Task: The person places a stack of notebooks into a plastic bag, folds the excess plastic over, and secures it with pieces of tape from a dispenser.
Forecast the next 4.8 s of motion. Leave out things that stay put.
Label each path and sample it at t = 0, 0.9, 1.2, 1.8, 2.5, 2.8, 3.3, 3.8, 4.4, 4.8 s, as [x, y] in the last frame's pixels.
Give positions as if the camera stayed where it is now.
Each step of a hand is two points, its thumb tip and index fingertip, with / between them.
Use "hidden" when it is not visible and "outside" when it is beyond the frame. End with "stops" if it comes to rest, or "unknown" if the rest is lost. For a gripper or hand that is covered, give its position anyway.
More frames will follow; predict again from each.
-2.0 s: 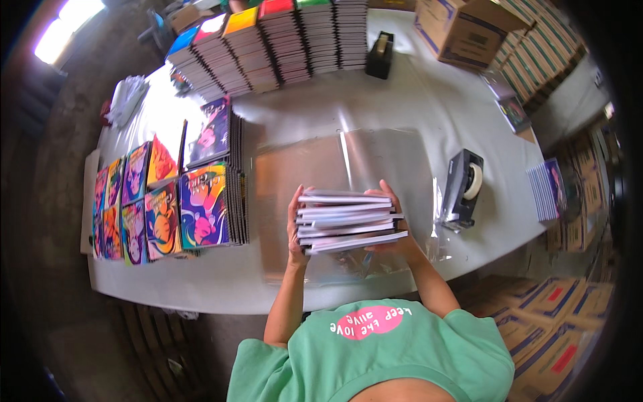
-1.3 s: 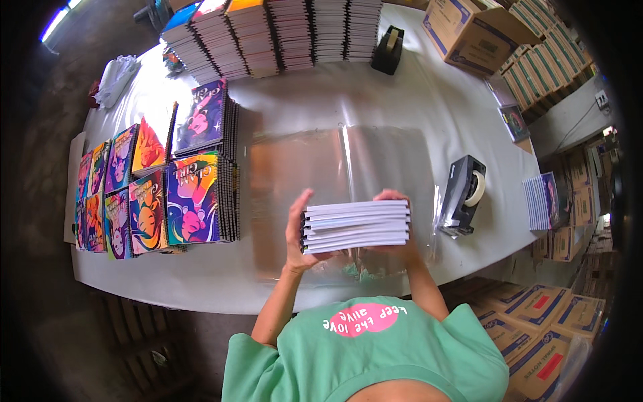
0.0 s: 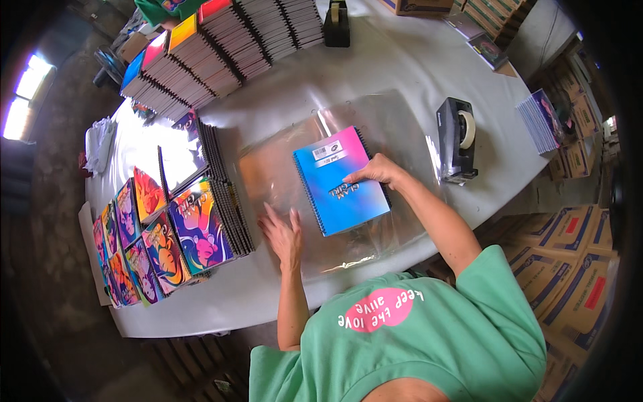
clear plastic wrapping bag: [337, 186] [340, 185] [345, 184] [353, 180] [338, 184] [339, 186] [347, 181] stops
left hand: [300, 214]/[271, 206] [301, 206]/[282, 166] [300, 199]/[286, 158] [352, 189]/[323, 148] [258, 199]/[246, 190] [261, 198]/[258, 198] [304, 205]/[292, 165] [369, 189]/[333, 136] [302, 213]/[281, 180] [312, 130]/[309, 117]
right hand: [349, 184]/[356, 177] [346, 171]/[350, 165] [345, 171]/[350, 166] [342, 173]/[352, 165] [346, 171]/[350, 165] [345, 171]/[348, 165] [349, 169]/[354, 162] [351, 169]/[368, 146] [348, 180]/[372, 136] [352, 185]/[374, 139]

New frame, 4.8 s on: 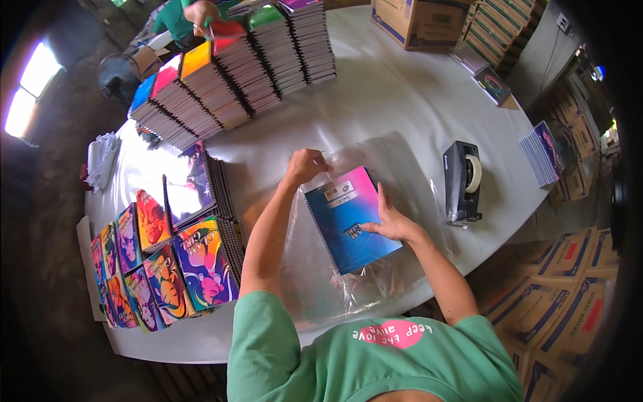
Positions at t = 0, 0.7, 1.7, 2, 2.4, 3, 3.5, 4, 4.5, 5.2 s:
piece of clear tape: hidden hidden hidden hidden hidden hidden hidden hidden [427, 209] [380, 200]
left hand: [323, 170]/[320, 157] [362, 251]/[354, 214] [363, 247]/[357, 204] [362, 244]/[373, 218] [366, 250]/[352, 210] [374, 246]/[343, 193] [352, 230]/[339, 198] [349, 227]/[337, 195] [350, 229]/[336, 197] [354, 231]/[326, 191]
right hand: [361, 228]/[383, 183] [411, 239]/[430, 219] [411, 234]/[400, 213] [370, 260]/[358, 245] [376, 214]/[354, 206] [358, 221]/[335, 203] [390, 297]/[386, 279] [478, 205]/[472, 204] [430, 221]/[429, 218] [379, 206]/[402, 194]

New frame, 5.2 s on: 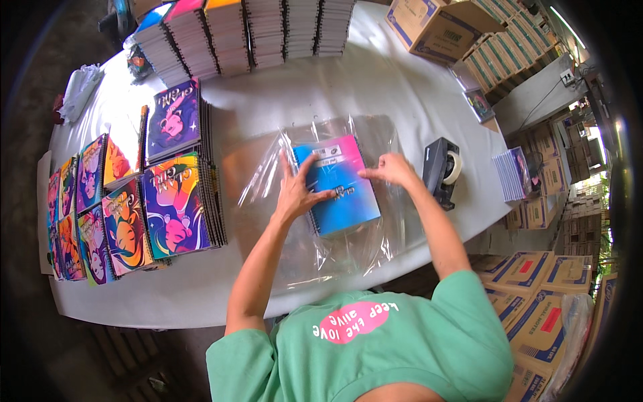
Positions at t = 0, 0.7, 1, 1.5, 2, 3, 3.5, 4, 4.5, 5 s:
stack of spiral notebooks: [337, 186] [349, 213] [359, 214] [343, 199] [345, 199] [356, 201] [353, 202] [350, 198] [352, 195] [355, 195]
clear plastic wrapping bag: [337, 191] [351, 219] [359, 222] [344, 209] [346, 207] [356, 211] [354, 213] [350, 204] [352, 198] [355, 195]
left hand: [332, 198]/[311, 154] [354, 255]/[292, 192] [363, 267]/[290, 193] [317, 254]/[319, 219] [314, 244]/[334, 221] [320, 251]/[356, 197] [318, 249]/[371, 216] [334, 225]/[344, 211] [353, 214]/[342, 193] [359, 206]/[350, 190]
right hand: [360, 178]/[380, 173] [362, 237]/[378, 175] [365, 235]/[391, 162] [370, 234]/[385, 190] [379, 230]/[374, 196] [449, 201]/[444, 200] [377, 209]/[366, 136] [384, 230]/[375, 205] [372, 192]/[371, 187] [379, 198]/[380, 175]

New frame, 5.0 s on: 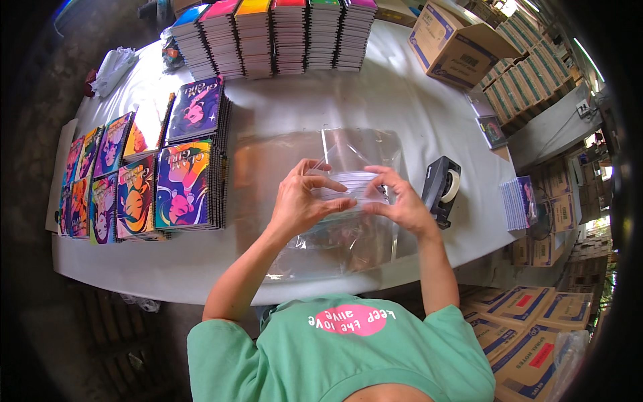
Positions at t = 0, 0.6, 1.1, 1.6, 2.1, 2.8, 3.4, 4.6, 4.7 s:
stack of spiral notebooks: [345, 194] [341, 200] [334, 205] [346, 202] [343, 203] [351, 212] [333, 211] [323, 199] [327, 200]
clear plastic wrapping bag: [345, 194] [342, 196] [338, 204] [346, 202] [343, 203] [351, 212] [337, 216] [318, 203] [321, 202]
piece of clear tape: hidden hidden hidden hidden [448, 246] [342, 232] hidden hidden hidden
left hand: [346, 204]/[340, 188] [329, 184]/[323, 171] [331, 222]/[340, 183] [332, 225]/[342, 226] [333, 227]/[333, 232] [334, 243]/[355, 206] [281, 239]/[282, 184] [228, 218]/[214, 151] [248, 205]/[236, 129]
right hand: [366, 198]/[371, 178] [354, 180]/[354, 176] [361, 209]/[356, 206] [443, 207]/[435, 215] [442, 246]/[441, 245] [344, 230]/[336, 243] [366, 232]/[364, 202] [342, 235]/[349, 202] [341, 239]/[354, 202]

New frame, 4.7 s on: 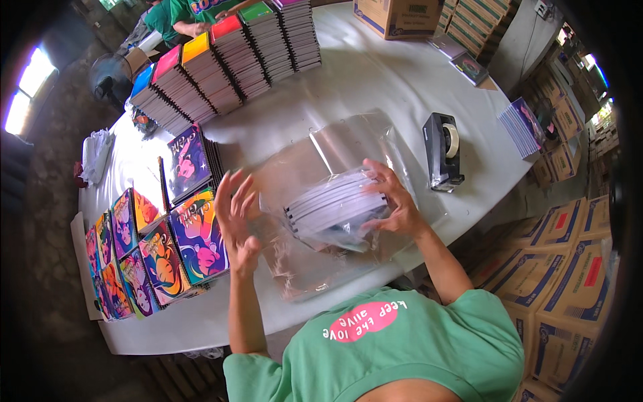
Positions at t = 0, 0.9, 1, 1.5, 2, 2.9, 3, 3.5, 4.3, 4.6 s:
stack of spiral notebooks: [336, 204] [337, 217] [338, 214] [336, 211] [343, 213] [347, 209] [343, 210] [344, 207] [340, 214] [344, 213]
clear plastic wrapping bag: [332, 208] [337, 222] [337, 220] [336, 219] [342, 220] [346, 216] [342, 217] [345, 217] [342, 220] [342, 208]
piece of clear tape: hidden hidden hidden hidden hidden [450, 182] [400, 176] [351, 193] hidden hidden
left hand: [262, 241]/[226, 175] [296, 268]/[303, 235] [299, 266]/[313, 229] [319, 267]/[349, 221] [312, 266]/[356, 220] [310, 267]/[362, 218] [308, 266]/[361, 218] [312, 269]/[358, 220] [330, 248]/[321, 213] [352, 202]/[335, 206]
right hand: [363, 234]/[361, 197] [376, 251]/[352, 231] [377, 253]/[347, 234] [385, 232]/[362, 208] [421, 115]/[419, 107] [453, 182]/[451, 177] [413, 185]/[400, 163] [384, 227]/[352, 206] [358, 224]/[354, 207] [370, 209]/[363, 197]

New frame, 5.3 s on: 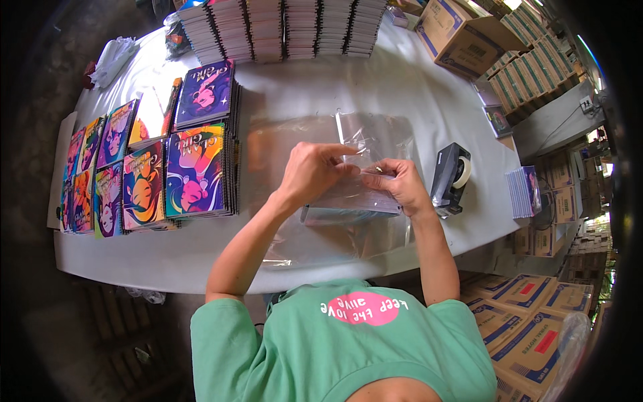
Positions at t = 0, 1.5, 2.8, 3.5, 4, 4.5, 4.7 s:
stack of spiral notebooks: [352, 196] [352, 195] [354, 198] [482, 190] [544, 188] [525, 188] [525, 187]
clear plastic wrapping bag: [352, 188] [352, 195] [354, 198] [482, 190] [544, 188] [525, 188] [525, 187]
left hand: [354, 174]/[352, 143] [329, 211]/[346, 214] [328, 215]/[338, 177] [424, 146]/[435, 147] [536, 186]/[525, 166] [515, 156]/[513, 163] [516, 159]/[515, 165]
right hand: [363, 181]/[363, 168] [461, 200]/[451, 199] [360, 227]/[356, 245] [524, 251]/[525, 208] [554, 210]/[554, 204] [540, 209]/[536, 199] [539, 210]/[534, 199]

